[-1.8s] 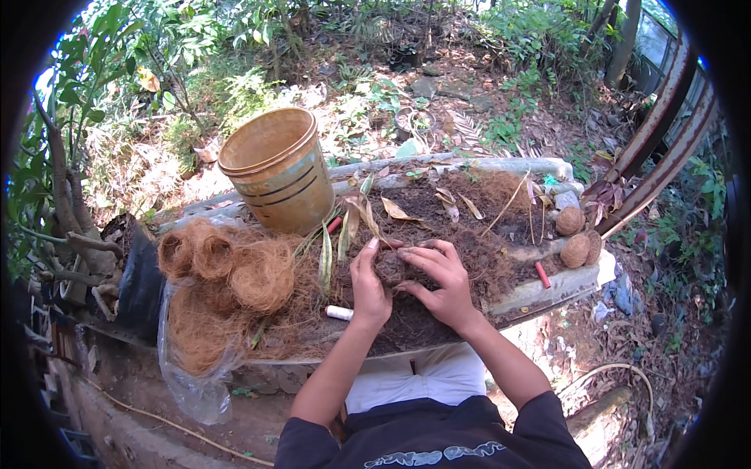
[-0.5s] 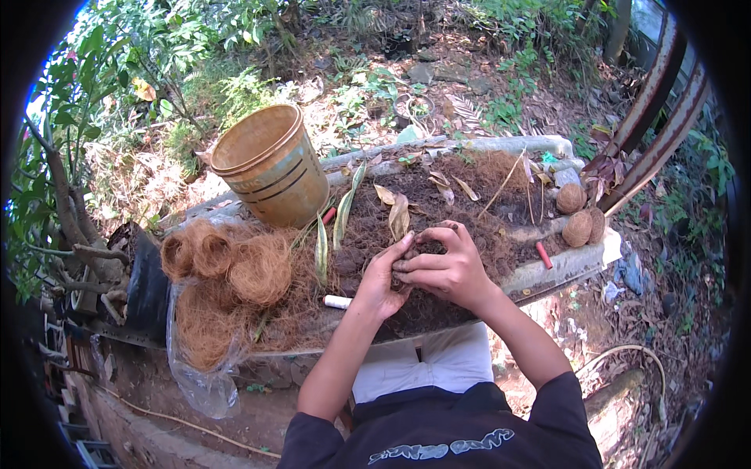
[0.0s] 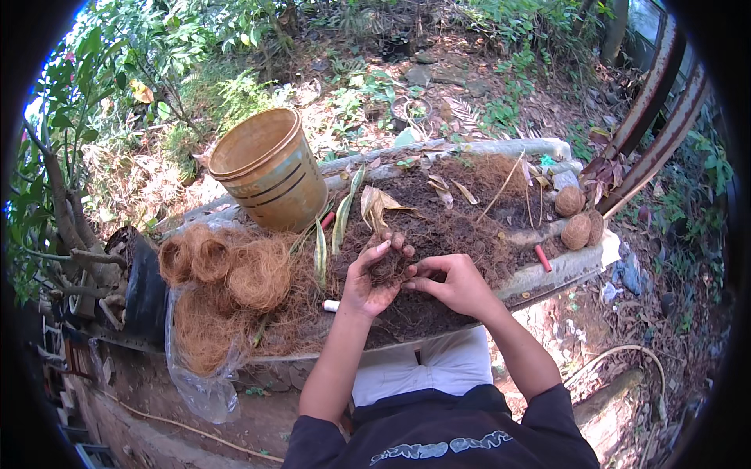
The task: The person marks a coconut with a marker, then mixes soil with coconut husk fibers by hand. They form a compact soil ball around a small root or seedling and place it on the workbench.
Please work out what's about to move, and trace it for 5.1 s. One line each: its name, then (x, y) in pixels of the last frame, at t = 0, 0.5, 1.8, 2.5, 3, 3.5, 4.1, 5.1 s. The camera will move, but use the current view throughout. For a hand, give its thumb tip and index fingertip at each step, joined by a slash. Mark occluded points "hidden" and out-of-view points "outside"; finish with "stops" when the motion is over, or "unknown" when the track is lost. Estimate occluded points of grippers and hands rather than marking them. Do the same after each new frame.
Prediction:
soil ball with brown-leaved seedling: (386, 263) (382, 263) (390, 257) (392, 255) (399, 254) (391, 253) (397, 262) (366, 247)
left hand: (381, 246)/(387, 235) (366, 237)/(379, 252) (373, 228)/(400, 230) (368, 222)/(398, 231) (392, 228)/(404, 243) (372, 229)/(402, 228) (385, 237)/(395, 248) (355, 209)/(362, 225)
right hand: (415, 282)/(412, 269) (414, 278)/(415, 252) (402, 272)/(399, 245) (411, 275)/(409, 247) (409, 278)/(402, 264) (412, 275)/(411, 244) (410, 287)/(394, 283) (429, 271)/(420, 252)

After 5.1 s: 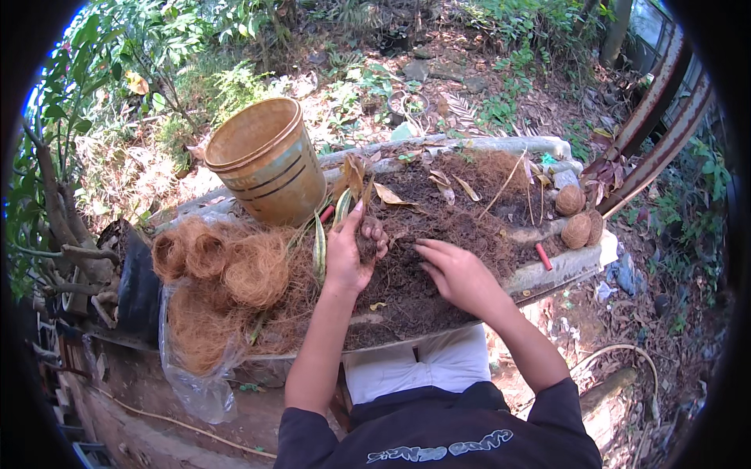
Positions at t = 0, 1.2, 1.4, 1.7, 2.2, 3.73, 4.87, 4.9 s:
soil ball with brown-leaved seedling: (366, 243) (374, 236) (374, 237) (376, 238) (375, 237) (377, 237) (386, 241) (383, 241)
left hand: (354, 204)/(362, 221) (360, 209)/(378, 223) (363, 209)/(378, 220) (363, 209)/(381, 223) (364, 209)/(382, 225) (370, 213)/(382, 225) (378, 225)/(393, 218) (374, 224)/(390, 219)
right hand: (429, 268)/(421, 249) (432, 279)/(417, 266) (433, 258)/(428, 244) (433, 255)/(433, 243) (436, 263)/(433, 252) (442, 248)/(435, 237) (427, 273)/(420, 257) (425, 280)/(417, 263)

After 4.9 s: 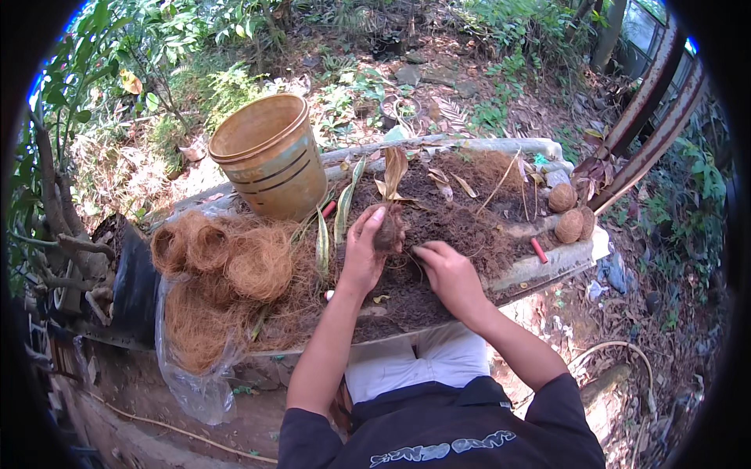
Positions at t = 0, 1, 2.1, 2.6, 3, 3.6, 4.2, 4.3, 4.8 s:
soil ball with brown-leaved seedling: (386, 230) (371, 228) (382, 222) (385, 232) (390, 238) (385, 240) (388, 237) (387, 241) (390, 245)
left hand: (378, 213)/(392, 208) (353, 204)/(373, 207) (370, 209)/(387, 199) (381, 214)/(391, 208) (388, 224)/(400, 207) (375, 211)/(398, 210) (378, 212)/(395, 211) (382, 213)/(399, 213) (389, 218)/(401, 221)
right hand: (426, 268)/(418, 252) (413, 294)/(405, 270) (427, 280)/(422, 275) (436, 230)/(428, 218) (429, 227)/(423, 212) (407, 256)/(394, 225) (417, 246)/(407, 224) (414, 253)/(398, 235) (409, 260)/(393, 244)

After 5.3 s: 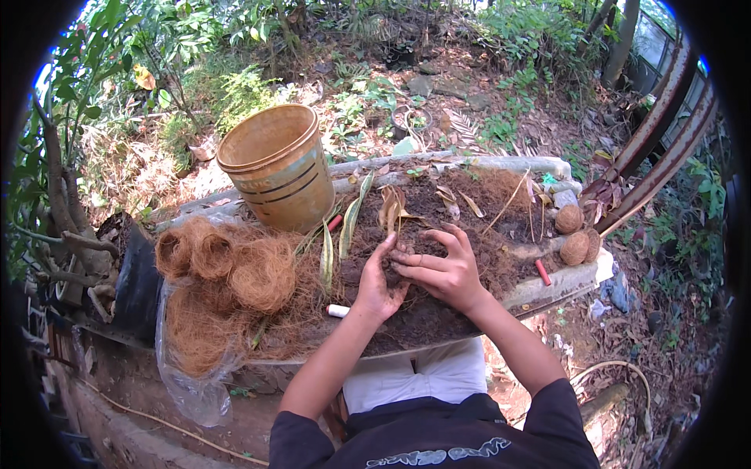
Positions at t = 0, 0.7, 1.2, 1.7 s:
right hand: (413, 276)/(399, 267) (416, 279)/(400, 267) (417, 277)/(407, 263) (427, 271)/(421, 256)

